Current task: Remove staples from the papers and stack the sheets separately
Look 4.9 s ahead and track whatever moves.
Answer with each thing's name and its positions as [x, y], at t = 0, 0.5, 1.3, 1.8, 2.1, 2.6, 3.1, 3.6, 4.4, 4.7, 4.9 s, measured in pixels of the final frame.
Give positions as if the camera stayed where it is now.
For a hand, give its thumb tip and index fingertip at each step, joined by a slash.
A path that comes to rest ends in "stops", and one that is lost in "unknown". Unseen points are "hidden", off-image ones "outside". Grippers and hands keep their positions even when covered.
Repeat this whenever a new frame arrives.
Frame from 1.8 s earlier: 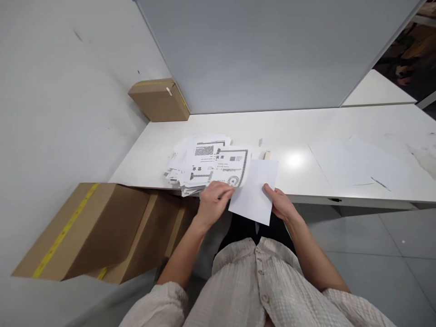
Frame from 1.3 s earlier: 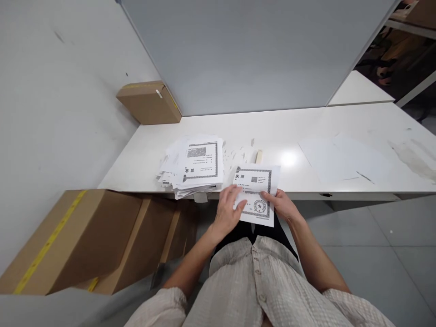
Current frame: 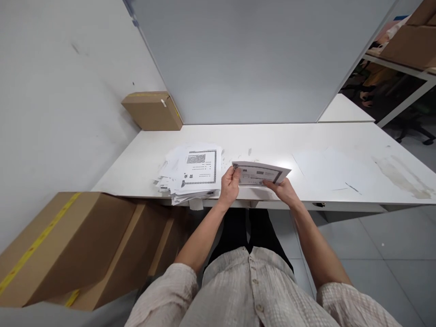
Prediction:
paper set with sealed certificate: [260, 174] [263, 182] [269, 211] [270, 201] [269, 200] [299, 186] [317, 168] [302, 169] [296, 169] [300, 166] [303, 170]
left hand: [240, 169]/[242, 174] [245, 185]/[243, 176] [250, 189]/[249, 189] [247, 178]/[255, 169] [245, 179]/[254, 171] [245, 179]/[253, 168] [246, 178]/[253, 167] [273, 186]/[278, 178] [291, 183]/[293, 172] [250, 187]/[254, 177] [223, 190]/[220, 179]
right hand: [266, 180]/[264, 175] [280, 179]/[278, 183] [275, 210]/[272, 209] [275, 201]/[273, 202] [274, 200]/[272, 201] [306, 190]/[305, 188] [325, 166]/[332, 163] [331, 166]/[337, 169] [298, 175]/[310, 168] [289, 179]/[298, 172] [280, 175]/[287, 166]

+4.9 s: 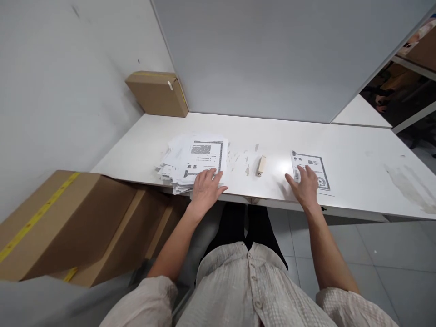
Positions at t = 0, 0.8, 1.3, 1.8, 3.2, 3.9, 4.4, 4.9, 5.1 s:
certificate and text page set: [205, 158] [208, 161] [244, 182] [252, 189] [270, 170] [266, 170] [280, 170] [269, 177] [270, 177]
left hand: [227, 185]/[225, 174] [217, 177]/[219, 178] [227, 196]/[226, 190] [213, 181]/[217, 179] [249, 167]/[243, 153] [248, 166]/[250, 166] [245, 168]/[238, 157] [253, 183]/[251, 169] [254, 181]/[251, 167]
right hand: [287, 176]/[296, 167] [239, 174]/[231, 182] [252, 186]/[249, 186] [262, 193]/[257, 191] [281, 176]/[279, 170] [274, 177]/[272, 171] [296, 171]/[290, 172] [281, 176]/[281, 177] [283, 173]/[283, 177]

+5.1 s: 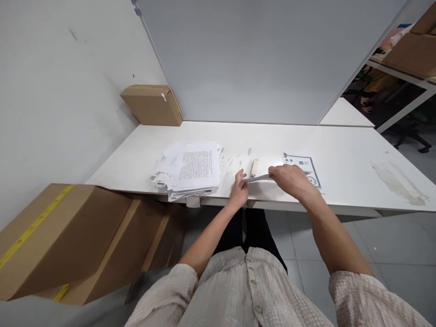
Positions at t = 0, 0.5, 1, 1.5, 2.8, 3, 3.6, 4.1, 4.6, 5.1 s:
certificate and text page set: [262, 179] [272, 189] [264, 207] [265, 207] [264, 204] [277, 200] [303, 175] stops
text page and blank sheet set: [196, 165] [196, 165] [196, 165] [196, 165] [196, 165] [196, 165] [196, 165] [196, 165] [202, 169] [243, 193]
left hand: [247, 183]/[244, 170] [243, 186]/[241, 180] [249, 194]/[243, 183] [249, 192]/[246, 183] [243, 182]/[253, 172] [244, 183]/[250, 170] [212, 186]/[210, 179] [210, 184]/[212, 182] [213, 188]/[215, 187] [209, 189]/[209, 180]
right hand: [273, 174]/[274, 178] [280, 186]/[279, 189] [272, 206]/[269, 204] [272, 205]/[270, 206] [271, 202]/[270, 203] [285, 198]/[284, 197] [311, 168]/[321, 165] [243, 191]/[241, 190] [233, 179]/[224, 188] [251, 196]/[246, 195]

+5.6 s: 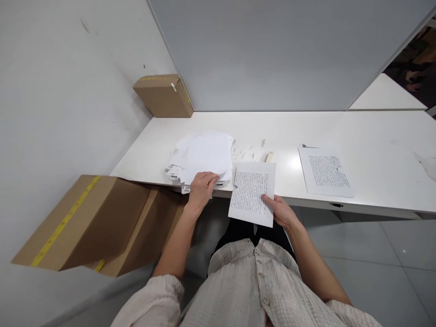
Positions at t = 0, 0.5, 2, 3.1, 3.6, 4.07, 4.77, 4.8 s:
text page and blank sheet set: [253, 193] [248, 187] [271, 171] [277, 205] [284, 201] [286, 199] [326, 179] [328, 177]
left hand: [217, 178]/[218, 177] [255, 215]/[257, 210] [249, 165]/[249, 172] [257, 175]/[261, 168] [257, 173]/[269, 166] stops
right hand: [263, 195]/[257, 194] [261, 193]/[256, 192] [281, 175]/[278, 169] [287, 204]/[283, 203] [294, 202]/[290, 200] [296, 198]/[293, 196] [340, 182]/[338, 183] [341, 179]/[340, 181]

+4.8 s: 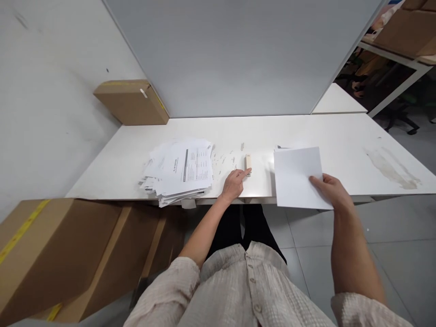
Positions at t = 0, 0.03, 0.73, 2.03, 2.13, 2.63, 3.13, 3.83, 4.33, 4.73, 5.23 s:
printed form and blank sheet set: [187, 166] [187, 166] [187, 166] [243, 198] [244, 197] [241, 199] [236, 198] [255, 172] [251, 171] [258, 199] [258, 200]
left hand: [239, 178]/[250, 169] [240, 179]/[251, 170] [204, 187]/[206, 182] [207, 186]/[207, 182] [204, 185]/[207, 183] [199, 181]/[199, 183] [252, 223]/[251, 221] [229, 172]/[231, 167] [230, 169]/[225, 181] [238, 183]/[239, 186] [240, 185]/[242, 187]
right hand: [311, 178]/[310, 180] [312, 176]/[311, 178] [256, 190]/[254, 185] [254, 191]/[249, 188] [254, 191]/[249, 188] [252, 191]/[247, 189] [249, 194]/[244, 193] [263, 178]/[259, 171] [259, 177]/[256, 174] [268, 201]/[265, 200] [269, 203]/[266, 203]

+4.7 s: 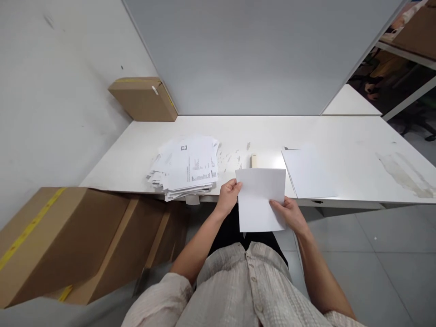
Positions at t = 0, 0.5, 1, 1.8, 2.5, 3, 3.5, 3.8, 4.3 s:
printed form and blank sheet set: [262, 199] [262, 200] [263, 205] [271, 200] [304, 183] [312, 175] stops
printed sheet with small photo: [193, 163] [193, 163] [193, 163] [193, 163] [193, 163] [193, 163] [193, 163] [195, 162] [232, 181]
left hand: [243, 182]/[244, 185] [244, 183]/[246, 186] [242, 184]/[244, 185] [243, 177]/[254, 168] [243, 177]/[253, 164] [234, 190]/[238, 182] [216, 181]/[215, 177] [209, 177]/[212, 178] [239, 210]/[240, 209]
right hand: [272, 201]/[269, 200] [273, 203]/[270, 204] [273, 206]/[269, 206] [278, 201]/[277, 203] [311, 187]/[310, 186] [329, 173]/[338, 171] [296, 183]/[303, 178] [268, 186]/[269, 178] [242, 184]/[234, 186]

